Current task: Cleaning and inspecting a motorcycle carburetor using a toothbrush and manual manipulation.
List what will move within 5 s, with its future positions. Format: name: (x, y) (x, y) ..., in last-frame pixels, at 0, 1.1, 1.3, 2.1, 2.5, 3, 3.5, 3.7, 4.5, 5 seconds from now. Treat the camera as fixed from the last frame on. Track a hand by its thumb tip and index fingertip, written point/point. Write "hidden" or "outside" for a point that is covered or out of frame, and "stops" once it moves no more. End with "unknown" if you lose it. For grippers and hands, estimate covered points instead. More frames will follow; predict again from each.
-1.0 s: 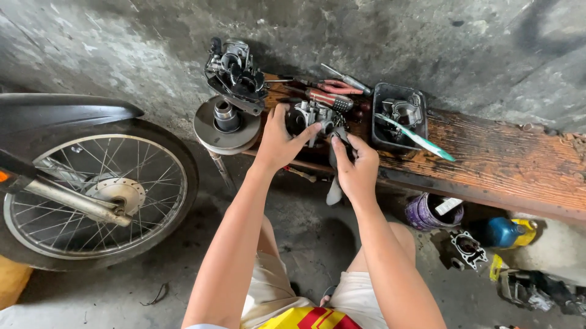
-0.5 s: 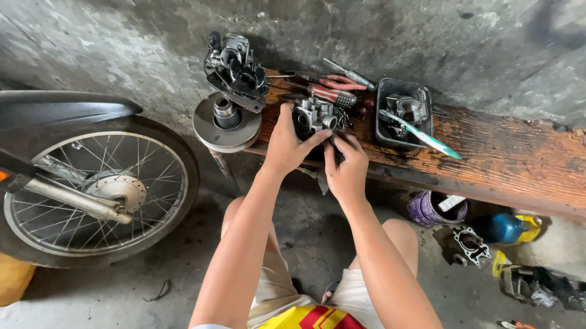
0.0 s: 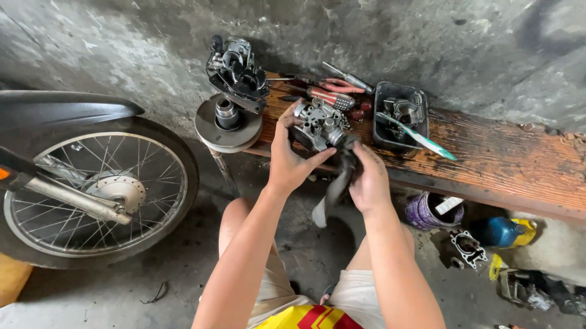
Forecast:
silver metal carburetor: (318, 123) (319, 127) (314, 119) (315, 113) (312, 114) (311, 110) (308, 110) (308, 112) (309, 114) (297, 128)
grey cloth rag: (339, 178) (342, 144) (354, 144) (339, 117) (330, 125) (329, 128) (333, 127) (331, 136) (339, 135) (370, 112)
left hand: (334, 148)/(302, 122) (294, 115)/(320, 116) (283, 109)/(318, 107) (292, 110)/(323, 108) (285, 110)/(327, 108) (279, 107)/(321, 105) (279, 111)/(319, 100) (282, 113)/(323, 105) (278, 116)/(322, 108) (267, 124)/(303, 118)
right hand: (356, 145)/(349, 144) (329, 138)/(330, 138) (373, 130)/(354, 131) (326, 127)/(327, 122) (323, 138)/(327, 136) (325, 135)/(330, 134) (329, 116)/(339, 101) (324, 120)/(324, 121) (336, 129)/(339, 130) (399, 108)/(396, 106)

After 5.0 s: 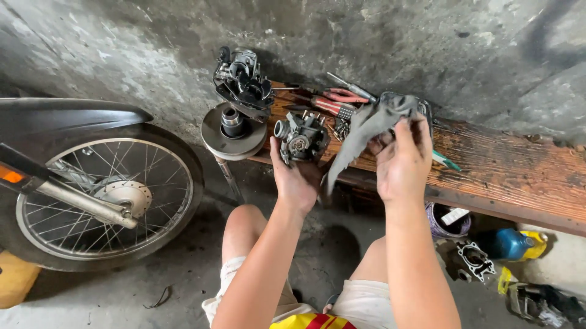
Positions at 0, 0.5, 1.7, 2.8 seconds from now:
silver metal carburetor: (301, 138) (300, 131) (313, 112) (311, 120)
grey cloth rag: (374, 123) (337, 141) (307, 87) (307, 87)
left hand: (271, 134)/(307, 128) (273, 132)/(310, 124) (288, 108)/(302, 116) (339, 161)/(330, 142)
right hand: (402, 120)/(399, 119) (328, 162)/(342, 159) (308, 130)/(321, 98) (342, 146)/(341, 136)

